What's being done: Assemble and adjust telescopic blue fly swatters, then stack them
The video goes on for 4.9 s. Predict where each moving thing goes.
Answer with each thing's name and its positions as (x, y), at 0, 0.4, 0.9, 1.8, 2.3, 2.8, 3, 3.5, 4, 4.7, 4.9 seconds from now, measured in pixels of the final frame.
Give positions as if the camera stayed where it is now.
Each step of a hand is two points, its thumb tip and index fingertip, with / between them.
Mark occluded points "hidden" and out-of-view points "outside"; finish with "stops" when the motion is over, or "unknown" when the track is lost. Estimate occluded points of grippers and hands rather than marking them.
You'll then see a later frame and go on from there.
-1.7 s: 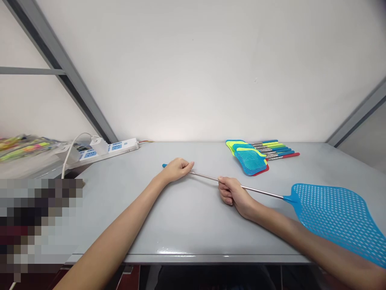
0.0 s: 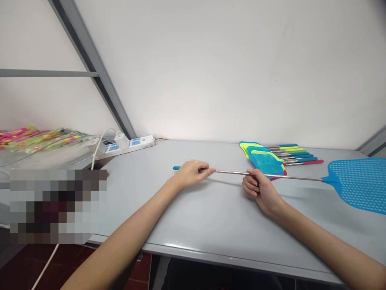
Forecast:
blue telescopic fly swatter: (296, 178) (307, 194) (307, 191) (310, 196) (307, 197) (308, 199) (307, 200) (309, 196) (308, 191) stops
left hand: (215, 170)/(202, 178) (230, 183)/(221, 189) (232, 187)/(229, 190) (229, 178)/(220, 185) (226, 175)/(214, 182) (223, 173)/(211, 180) (222, 173)/(210, 180) (223, 176)/(211, 183) (224, 178)/(213, 186) (226, 181)/(217, 188) (226, 182)/(219, 187)
right hand: (247, 169)/(259, 185) (235, 179)/(248, 194) (235, 177)/(243, 196) (231, 177)/(242, 189) (231, 175)/(241, 187) (232, 175)/(242, 187) (232, 176)/(241, 188) (232, 177)/(241, 191) (233, 177)/(242, 192) stops

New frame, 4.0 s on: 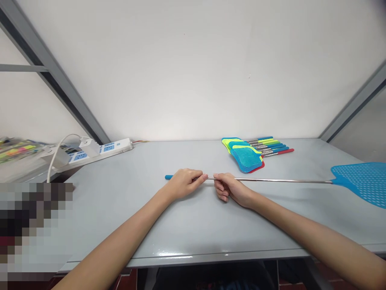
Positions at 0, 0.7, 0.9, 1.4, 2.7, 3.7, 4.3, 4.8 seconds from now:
blue telescopic fly swatter: (280, 180) (280, 176) (280, 178) (279, 180) (277, 178) (285, 188) (286, 191) (286, 191)
left hand: (207, 177)/(196, 186) (209, 180)/(200, 188) (209, 180)/(203, 187) (205, 180)/(199, 184) (213, 187)/(205, 192) (210, 177)/(198, 187) stops

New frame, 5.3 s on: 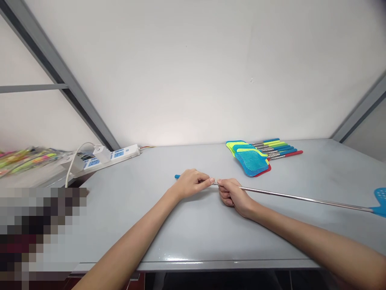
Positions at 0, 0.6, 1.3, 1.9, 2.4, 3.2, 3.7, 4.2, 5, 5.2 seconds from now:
blue telescopic fly swatter: (294, 197) (289, 186) (289, 192) (290, 191) (287, 191) (285, 192) (285, 190) (287, 196) (283, 193) (282, 193)
left hand: (214, 180)/(199, 189) (219, 186)/(207, 192) (218, 189)/(215, 194) (217, 188)/(213, 194) (212, 187)/(210, 193) (216, 191)/(212, 196) (218, 191)/(213, 196) (213, 183)/(209, 188) (211, 182)/(206, 185) (209, 181)/(205, 185)
right hand: (218, 180)/(229, 190) (222, 177)/(234, 190) (221, 183)/(235, 194) (225, 184)/(238, 194) (224, 183)/(237, 193) (218, 186)/(230, 200) (218, 184)/(228, 196) (217, 181)/(226, 190) stops

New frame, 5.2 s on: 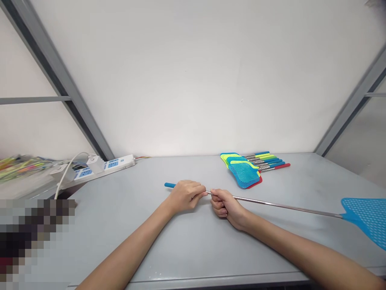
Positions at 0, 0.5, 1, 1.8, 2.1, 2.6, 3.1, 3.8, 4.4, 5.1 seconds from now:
blue telescopic fly swatter: (271, 205) (271, 202) (273, 200) (273, 193) (273, 195) (273, 193) (271, 196) (272, 196) (273, 199) (274, 200)
left hand: (205, 193)/(200, 197) (202, 191)/(197, 195) (201, 190)/(197, 195) (211, 196)/(210, 199) (213, 201)/(214, 203) (215, 201)/(214, 205) (216, 201)/(213, 207) stops
right hand: (212, 191)/(222, 201) (214, 190)/(225, 199) (217, 190)/(226, 199) (217, 190)/(230, 202) (216, 190)/(227, 204) (216, 189)/(223, 212) stops

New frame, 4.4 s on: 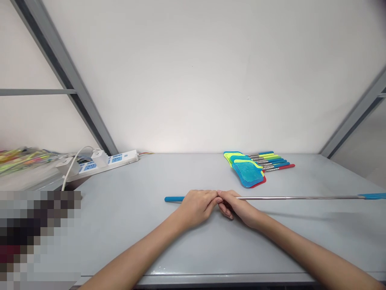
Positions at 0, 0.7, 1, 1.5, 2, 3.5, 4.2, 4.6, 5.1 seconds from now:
blue telescopic fly swatter: (279, 198) (280, 199) (280, 199) (283, 203) (282, 208) (284, 208) (284, 202) (279, 196) (278, 193)
left hand: (218, 199)/(216, 207) (219, 199)/(215, 206) (218, 199)/(216, 206) (215, 193)/(210, 201) (215, 192)/(207, 197) (206, 186)/(198, 190) (208, 186)/(200, 193) (210, 188)/(203, 194) (210, 189)/(207, 194)
right hand: (219, 190)/(226, 212) (219, 190)/(227, 212) (219, 191)/(227, 212) (217, 190)/(225, 200) (218, 187)/(226, 198) (221, 186)/(229, 198) (224, 187)/(235, 198) (225, 186)/(236, 199) (227, 185)/(237, 199)

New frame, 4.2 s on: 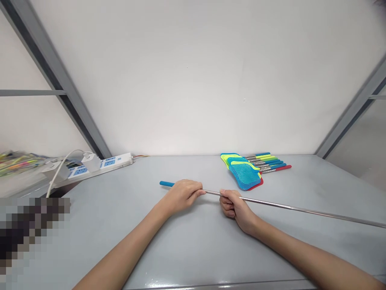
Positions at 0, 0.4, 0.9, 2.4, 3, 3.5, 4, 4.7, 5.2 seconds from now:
blue telescopic fly swatter: (282, 206) (277, 200) (275, 196) (275, 194) (278, 201) (284, 208) stops
left hand: (204, 190)/(196, 198) (206, 192)/(199, 199) (207, 193)/(203, 198) (206, 196)/(201, 200) (209, 198)/(206, 201) (209, 202)/(208, 208) stops
right hand: (220, 191)/(232, 202) (222, 189)/(234, 204) (223, 189)/(234, 203) (215, 195)/(229, 204) (217, 195)/(226, 208) (214, 199)/(224, 212) stops

